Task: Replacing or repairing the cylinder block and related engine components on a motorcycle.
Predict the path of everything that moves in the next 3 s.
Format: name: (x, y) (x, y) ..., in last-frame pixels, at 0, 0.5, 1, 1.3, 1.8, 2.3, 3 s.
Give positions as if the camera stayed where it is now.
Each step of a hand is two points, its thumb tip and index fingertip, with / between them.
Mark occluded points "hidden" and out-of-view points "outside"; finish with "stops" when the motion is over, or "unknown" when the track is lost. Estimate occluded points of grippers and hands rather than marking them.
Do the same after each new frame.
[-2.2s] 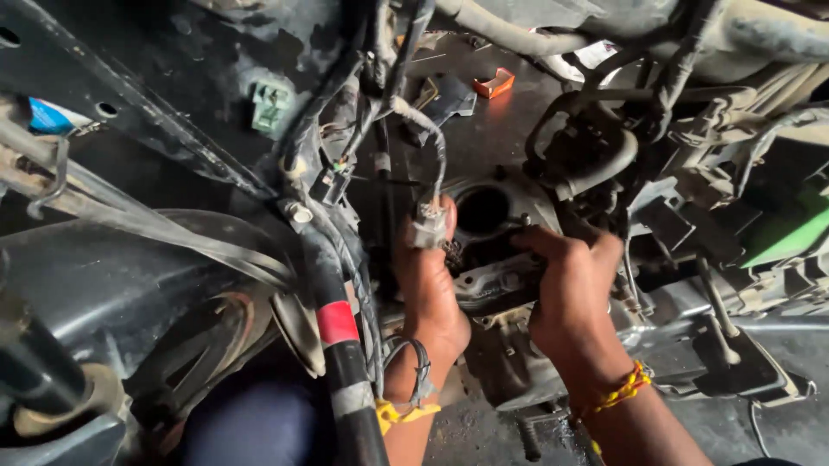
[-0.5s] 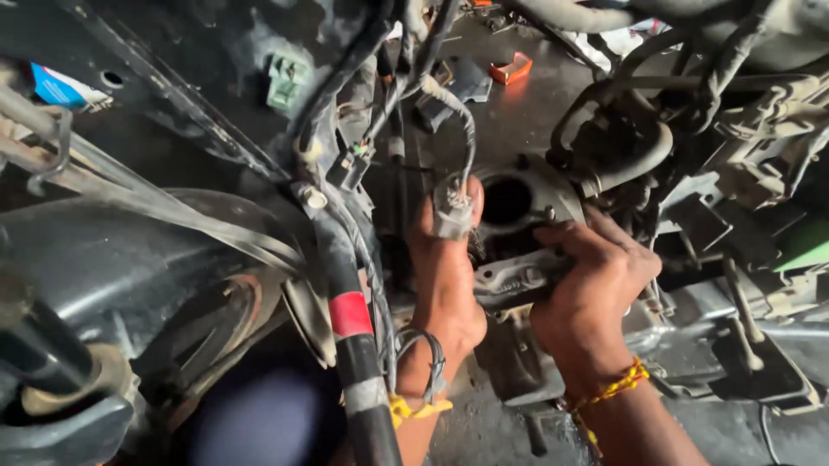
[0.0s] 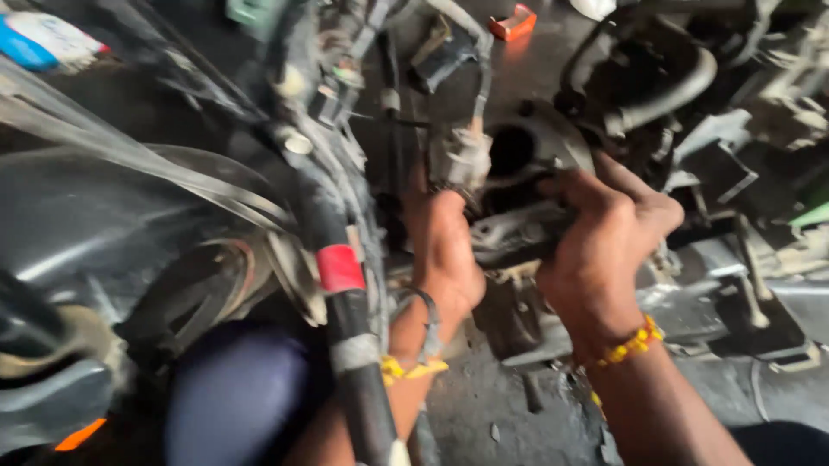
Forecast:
grey metal cylinder block: (518, 189) (521, 199) (517, 182) (530, 182) (513, 178) (544, 184) (529, 169)
left hand: (480, 152)/(467, 136) (495, 152)/(476, 138) (483, 160)/(477, 140) (497, 152)/(479, 142) (510, 153)/(478, 126) (513, 152)/(473, 135) (521, 137)/(508, 121)
right hand: (575, 183)/(561, 166) (578, 188)/(571, 183) (573, 192)/(580, 176) (577, 186)/(575, 178) (574, 193)/(572, 196) (570, 206)/(582, 188) (579, 175)/(584, 178)

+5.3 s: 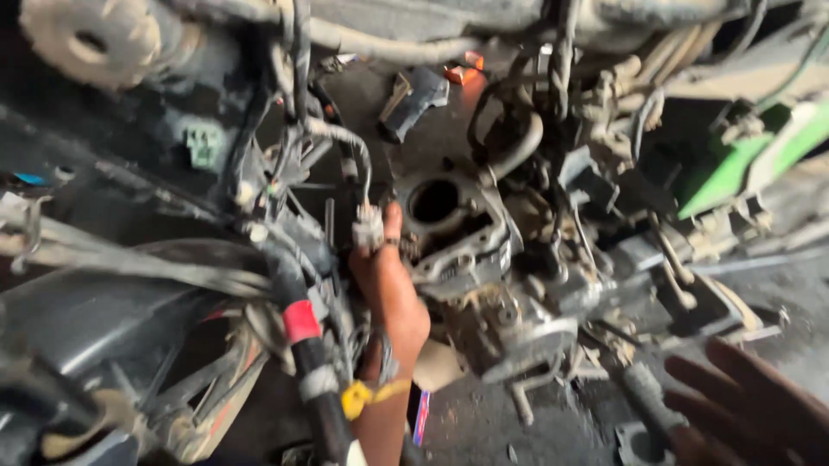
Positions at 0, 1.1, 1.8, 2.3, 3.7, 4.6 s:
grey metal cylinder block: (453, 233) (448, 241) (451, 235) (447, 240) (424, 251) (437, 219)
left hand: (391, 212)/(377, 196) (397, 220)/(397, 223) (400, 220)/(400, 210) (393, 220)/(394, 215) (379, 225)/(374, 218) (419, 223)/(399, 210)

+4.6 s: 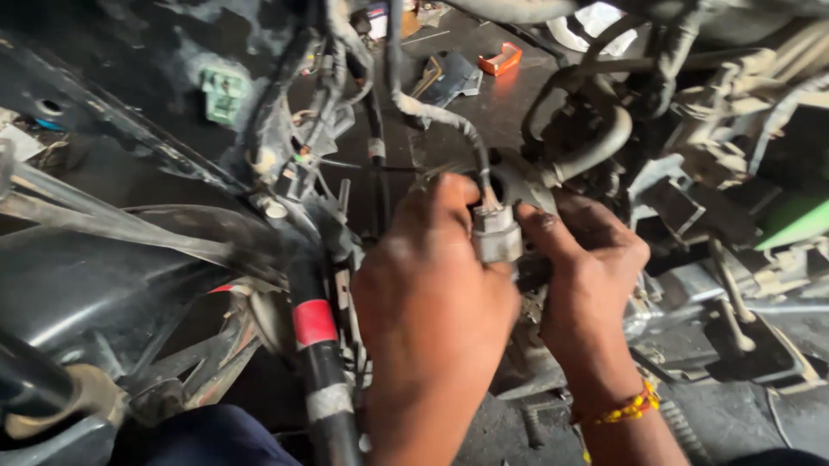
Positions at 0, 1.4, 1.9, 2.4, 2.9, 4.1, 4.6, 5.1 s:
grey metal cylinder block: (516, 214) (502, 243) (495, 240) (494, 250) (502, 247) (510, 208) (498, 249) (486, 249)
left hand: (496, 221)/(471, 200) (420, 211)/(442, 198) (433, 217)/(444, 205) (433, 220)/(437, 206) (443, 215)/(446, 201) (435, 251)/(456, 232) (433, 229)/(438, 227) (429, 226)/(447, 222)
right hand: (534, 214)/(542, 208) (553, 238)/(549, 228) (553, 243)/(550, 233) (551, 234)/(551, 210) (563, 233)/(570, 203) (553, 244)/(569, 222) (550, 233)/(557, 205) (529, 236)/(523, 225)

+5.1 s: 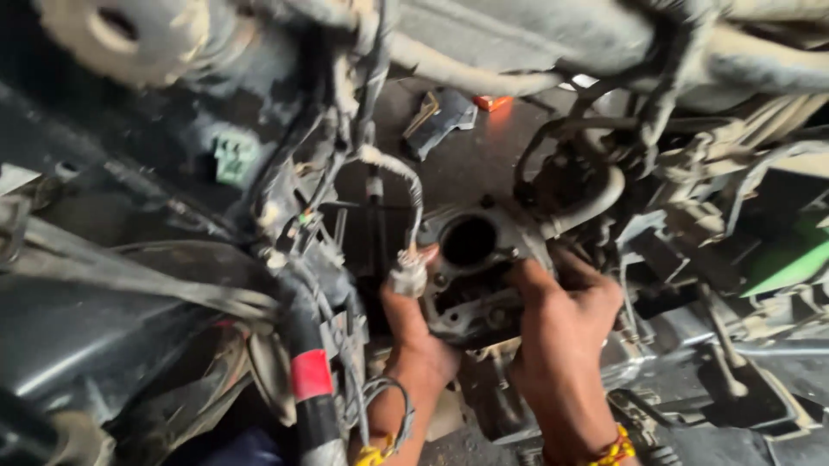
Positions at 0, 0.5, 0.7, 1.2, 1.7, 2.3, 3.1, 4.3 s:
grey metal cylinder block: (479, 274) (486, 264) (486, 261) (488, 256) (488, 257) (502, 254) (497, 265) (486, 265)
left hand: (424, 252)/(441, 248) (430, 238)/(449, 232) (425, 236)/(437, 235) (424, 235)/(434, 232) (430, 233)/(444, 233) (437, 235)/(452, 228) (435, 240)/(447, 237) (429, 241)/(454, 235)
right hand: (520, 263)/(514, 252) (529, 250)/(537, 238) (558, 225)/(535, 230) (571, 216)/(542, 220) (556, 212)/(520, 221) (550, 237)/(538, 217) (567, 239)/(543, 240) (506, 259)/(522, 233)

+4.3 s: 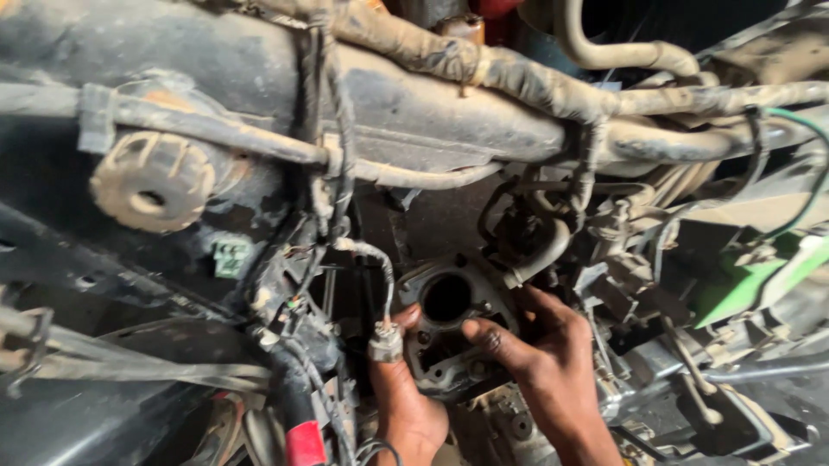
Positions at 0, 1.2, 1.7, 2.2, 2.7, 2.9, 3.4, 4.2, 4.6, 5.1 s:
grey metal cylinder block: (459, 331) (467, 320) (468, 320) (474, 319) (475, 313) (474, 312) (476, 319) (467, 337) (462, 340) (458, 344)
left hand: (401, 315)/(425, 304) (406, 309)/(416, 300) (409, 306)/(419, 296) (411, 301)/(416, 288) (410, 300)/(421, 286) (421, 308)/(431, 294) (422, 310)/(431, 305) (414, 327)/(416, 321) (412, 333)/(419, 325) (410, 337)/(415, 338)
right hand: (474, 326)/(486, 296) (530, 287)/(510, 284) (526, 282)/(510, 281) (529, 283)/(515, 278) (512, 290)/(515, 308) (515, 306)/(515, 285) (519, 315)/(537, 287) (509, 326)/(525, 307) (502, 327)/(515, 303) (501, 333)/(508, 310)

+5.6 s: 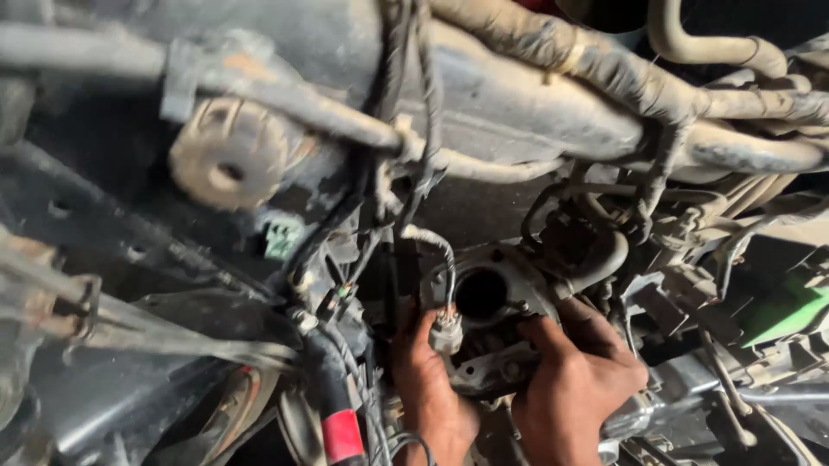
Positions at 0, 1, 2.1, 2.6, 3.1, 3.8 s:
grey metal cylinder block: (495, 329) (502, 318) (496, 307) (489, 291) stops
left hand: (434, 309)/(444, 299) (411, 306)/(432, 291) (408, 301)/(429, 291) (391, 281)/(410, 283) (362, 288)/(365, 285) (381, 291)/(394, 281)
right hand: (538, 316)/(555, 293) (693, 372)/(665, 332) (713, 381)/(651, 354) (715, 333)/(671, 306) (621, 361)/(613, 322) (587, 342)/(601, 306)

